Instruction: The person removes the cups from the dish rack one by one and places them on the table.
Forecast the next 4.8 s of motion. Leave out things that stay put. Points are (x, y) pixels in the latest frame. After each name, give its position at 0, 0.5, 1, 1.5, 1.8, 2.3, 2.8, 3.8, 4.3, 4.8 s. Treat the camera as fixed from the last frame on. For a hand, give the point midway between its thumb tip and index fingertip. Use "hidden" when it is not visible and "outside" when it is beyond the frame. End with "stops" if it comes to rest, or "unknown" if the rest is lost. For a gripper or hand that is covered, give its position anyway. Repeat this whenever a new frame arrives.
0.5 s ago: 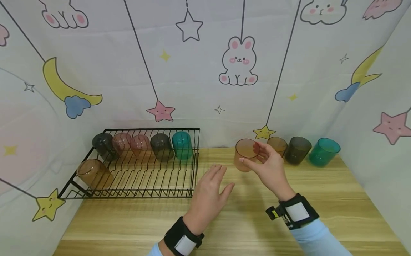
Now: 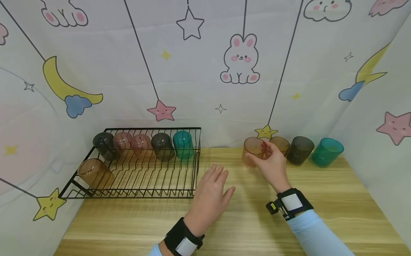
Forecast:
amber glass cup: (95, 174) (95, 174) (95, 174) (95, 174) (95, 174) (95, 174) (95, 174) (94, 175) (97, 174) (117, 163)
left hand: (227, 179) (227, 181) (226, 181) (218, 175) (186, 162) (141, 150) (116, 151) (101, 164) (103, 166) (118, 154)
right hand: (251, 147) (248, 145) (249, 145) (250, 146) (255, 150) (255, 159) (247, 172) (242, 181) (242, 180) (243, 176)

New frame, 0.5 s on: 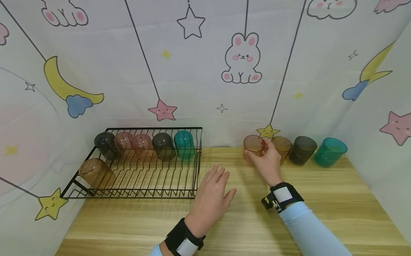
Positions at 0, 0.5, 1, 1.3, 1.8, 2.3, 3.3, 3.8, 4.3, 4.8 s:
amber glass cup: (96, 173) (96, 173) (96, 173) (96, 173) (96, 173) (96, 173) (95, 175) (98, 173) (118, 163) (157, 163)
left hand: (229, 181) (228, 181) (219, 175) (187, 162) (142, 149) (117, 151) (102, 164) (104, 165) (119, 154) (154, 151)
right hand: (250, 145) (250, 145) (251, 146) (256, 150) (256, 159) (248, 172) (243, 181) (244, 180) (245, 176) (245, 171)

